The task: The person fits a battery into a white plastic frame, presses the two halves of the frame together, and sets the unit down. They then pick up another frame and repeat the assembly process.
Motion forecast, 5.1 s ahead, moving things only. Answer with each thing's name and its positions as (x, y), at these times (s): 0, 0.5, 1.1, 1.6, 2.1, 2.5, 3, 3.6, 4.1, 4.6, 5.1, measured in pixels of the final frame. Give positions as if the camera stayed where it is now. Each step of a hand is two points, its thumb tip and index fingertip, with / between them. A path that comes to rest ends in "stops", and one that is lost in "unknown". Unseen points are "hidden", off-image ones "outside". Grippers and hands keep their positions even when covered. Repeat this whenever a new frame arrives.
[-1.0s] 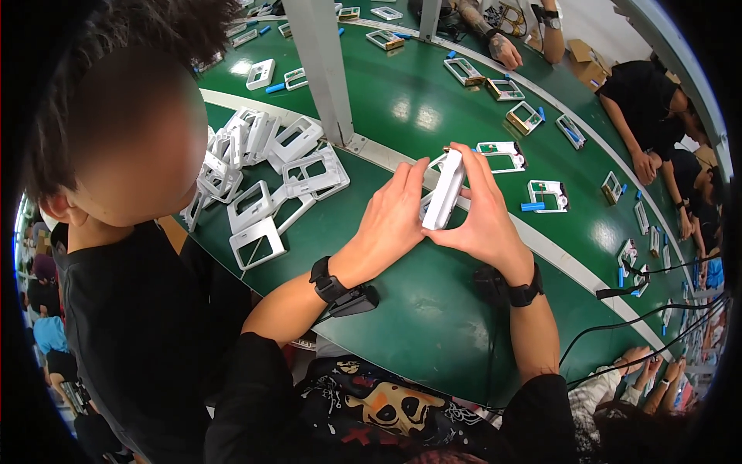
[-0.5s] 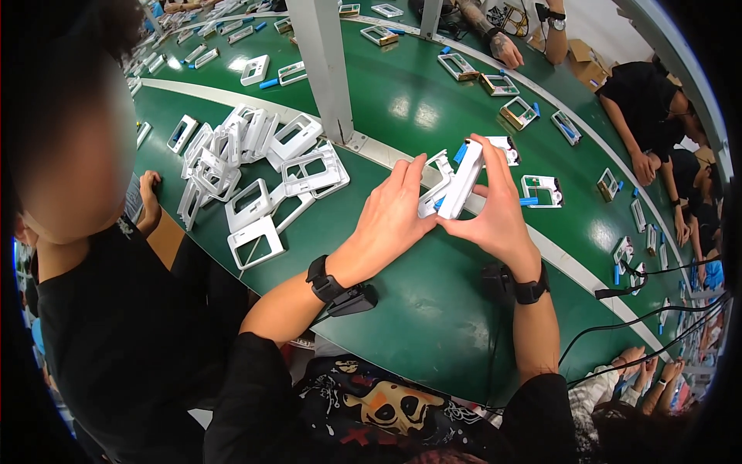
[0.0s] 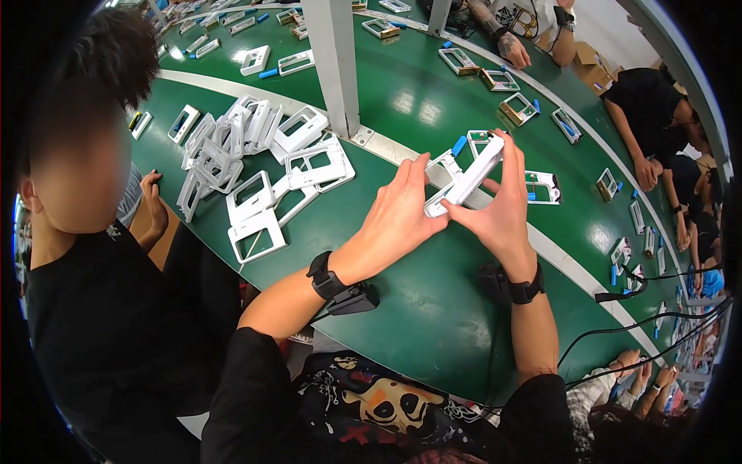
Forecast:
white plastic frame half with battery slot: (443, 183) (444, 181) (447, 178) (450, 181) (450, 181) (449, 182) (449, 182) (454, 179) (444, 195) stops
white plastic frame cover half: (474, 172) (480, 176) (485, 174) (484, 177) (484, 176) (478, 177) (481, 179) (492, 177) (475, 193) stops
blue cylindrical battery: hidden (458, 186) (463, 179) (463, 183) (463, 184) (462, 186) (463, 184) (471, 175) (461, 187) stops
left hand: (438, 214)/(425, 157) (442, 219)/(425, 155) (447, 218)/(431, 150) (446, 221)/(432, 155) (446, 224)/(430, 156) (445, 225)/(430, 157) (452, 225)/(435, 152) (461, 225)/(442, 149) (457, 208)/(450, 173) (456, 214)/(452, 173) (454, 214)/(452, 175)
right hand: (447, 203)/(492, 127) (454, 213)/(490, 128) (457, 207)/(497, 125) (459, 209)/(496, 128) (458, 208)/(496, 127) (457, 207)/(488, 126) (453, 214)/(493, 128) (463, 213)/(503, 125) (459, 234)/(475, 140) stops

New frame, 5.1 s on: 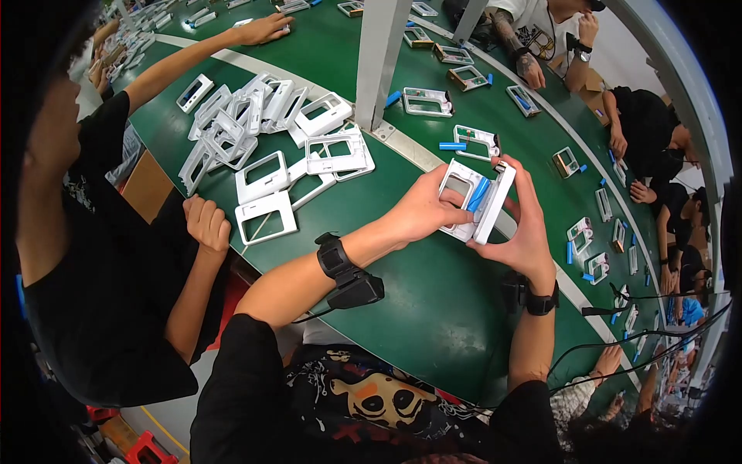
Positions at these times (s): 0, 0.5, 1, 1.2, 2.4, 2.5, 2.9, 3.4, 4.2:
white plastic frame cover half: (494, 203) (492, 205) (481, 208) (478, 208) (471, 208) (471, 210) (470, 210) (471, 207) (458, 210)
left hand: (471, 217)/(470, 180) (471, 215)/(469, 179) (469, 214)/(463, 184) (470, 212)/(463, 185) (472, 182)/(476, 164) (472, 181)/(478, 164) (468, 178)/(478, 163) (477, 189)/(484, 163) (461, 187)/(464, 191)
right hand: (472, 241)/(502, 153) (473, 243)/(500, 155) (467, 244)/(493, 159) (463, 244)/(489, 160) (450, 240)/(478, 166) (450, 238)/(477, 165) (451, 238)/(474, 167) (454, 237)/(478, 166) (443, 237)/(461, 172)

